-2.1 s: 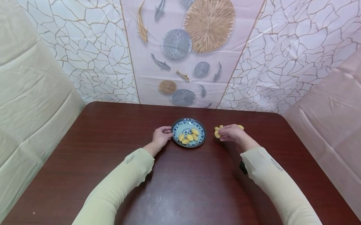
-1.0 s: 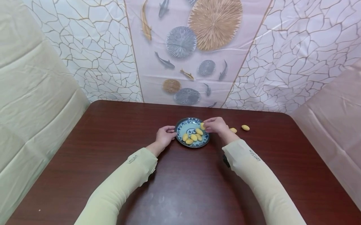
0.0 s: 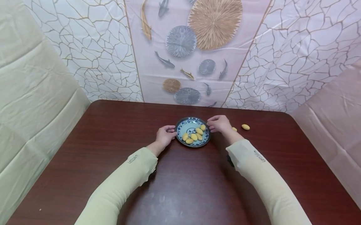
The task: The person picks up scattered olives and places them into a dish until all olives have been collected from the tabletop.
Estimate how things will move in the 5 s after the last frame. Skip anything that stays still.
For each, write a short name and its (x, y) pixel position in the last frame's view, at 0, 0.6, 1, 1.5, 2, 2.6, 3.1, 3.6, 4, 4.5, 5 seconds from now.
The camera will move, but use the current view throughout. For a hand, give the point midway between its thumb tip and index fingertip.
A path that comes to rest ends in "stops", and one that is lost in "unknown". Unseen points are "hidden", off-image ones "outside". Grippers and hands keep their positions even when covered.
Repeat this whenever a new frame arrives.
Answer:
yellow olive: (234, 129) (234, 129) (234, 129) (231, 131) (230, 132) (225, 127) (214, 124) (202, 125) (194, 126) (188, 127) (183, 129)
right hand: (211, 122) (233, 121) (237, 126) (236, 128) (233, 129) (228, 124) (219, 121) (207, 122) (198, 123) (192, 125) (187, 127)

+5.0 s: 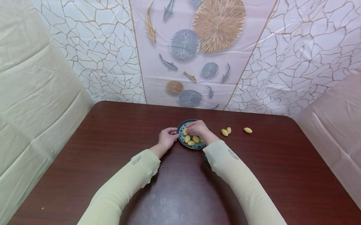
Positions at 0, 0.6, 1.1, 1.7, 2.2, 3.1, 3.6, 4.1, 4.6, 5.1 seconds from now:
yellow olive: (186, 131) (194, 129) stops
yellow olive: (248, 130) (248, 130) (248, 130) (248, 130) (248, 130) (244, 130) (235, 124) (226, 122) (213, 123) (203, 124)
right hand: (189, 129) (199, 119) (224, 114) (246, 119) (248, 127) (245, 128) (238, 122) (229, 120) (217, 120) (207, 121)

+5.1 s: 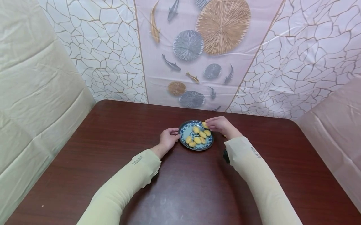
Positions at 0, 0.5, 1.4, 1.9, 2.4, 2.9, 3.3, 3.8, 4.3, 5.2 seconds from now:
yellow olive: (230, 132) (230, 132) (230, 132) (230, 132) (230, 131) (230, 131) (231, 130) (228, 127) (217, 125) (198, 128)
right hand: (209, 122) (207, 124) (215, 118) (231, 121) (234, 129) (233, 129) (234, 128) (232, 123) (222, 122) (202, 126)

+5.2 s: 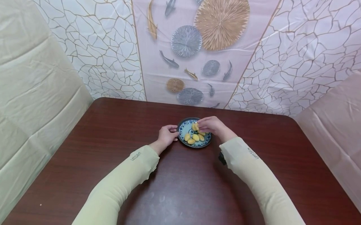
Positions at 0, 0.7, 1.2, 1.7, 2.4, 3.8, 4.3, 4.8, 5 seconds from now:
yellow olive: (197, 126) (189, 130) (187, 130) (185, 131) stops
yellow olive: (225, 131) (225, 131) (225, 131) (225, 131) (225, 131) (224, 131) (224, 131) (220, 129) (217, 127)
right hand: (201, 124) (193, 127) (190, 128) (190, 127) (211, 118) (227, 128) (227, 128) (224, 126) (222, 125)

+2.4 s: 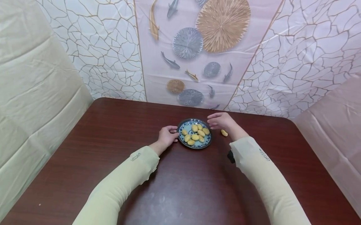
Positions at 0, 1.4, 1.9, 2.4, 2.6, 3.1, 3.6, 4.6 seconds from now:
yellow olive: (224, 133) (224, 132) (224, 132) (220, 130) (217, 128) (207, 126) (198, 126) (192, 130)
right hand: (211, 119) (227, 129) (227, 129) (224, 127) (221, 126) (212, 123) (202, 124) (196, 127)

